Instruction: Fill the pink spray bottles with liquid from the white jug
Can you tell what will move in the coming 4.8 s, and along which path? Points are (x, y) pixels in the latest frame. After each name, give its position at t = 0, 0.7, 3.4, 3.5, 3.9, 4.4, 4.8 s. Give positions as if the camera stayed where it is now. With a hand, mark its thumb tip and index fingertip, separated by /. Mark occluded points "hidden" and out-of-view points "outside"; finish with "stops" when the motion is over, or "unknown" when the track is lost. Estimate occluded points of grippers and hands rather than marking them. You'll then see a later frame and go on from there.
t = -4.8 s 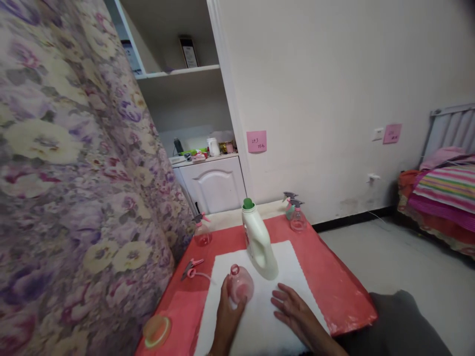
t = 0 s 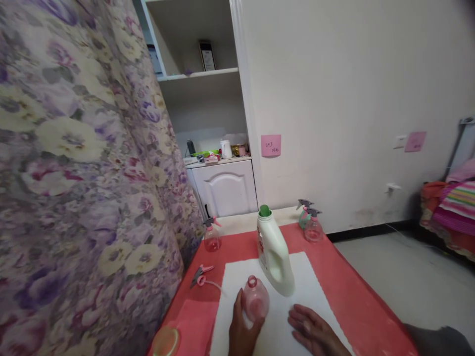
white jug with green spout: (274, 251) (274, 251) (273, 249) (276, 248) (305, 267) (323, 288) (328, 293)
right hand: (309, 320)/(297, 308) (305, 311)/(298, 302) (279, 239)/(282, 257) (282, 236)/(285, 255) (306, 242)/(322, 267) (307, 265)/(330, 279) (302, 277)/(317, 285)

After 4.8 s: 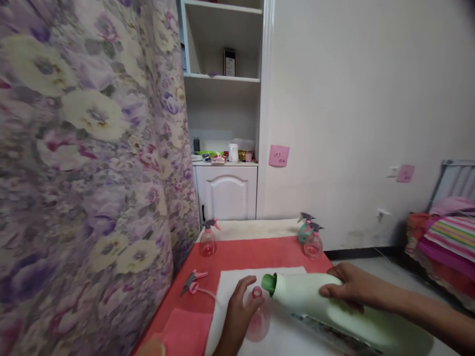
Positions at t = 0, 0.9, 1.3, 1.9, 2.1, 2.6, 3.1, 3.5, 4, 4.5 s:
white jug with green spout: (344, 311) (331, 301) (328, 295) (327, 291) stops
left hand: (258, 297)/(257, 280) (262, 295)/(263, 285) (262, 297)/(265, 286) stops
right hand: (320, 291)/(334, 300) (311, 287)/(325, 292) (308, 284)/(323, 285) (308, 282)/(321, 279) stops

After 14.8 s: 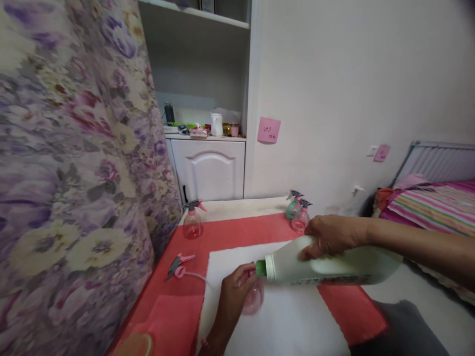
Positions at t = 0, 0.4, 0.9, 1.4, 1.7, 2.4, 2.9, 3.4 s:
white jug with green spout: (328, 260) (328, 259) (328, 259) (329, 259) (328, 259) (330, 266) (327, 276) (277, 236)
right hand: (302, 261)/(322, 252) (304, 262)/(322, 252) (304, 260)/(323, 251) (303, 261)/(322, 251) (302, 260)/(322, 251) (310, 262)/(326, 260) (315, 256)/(331, 264) (288, 222)/(292, 240)

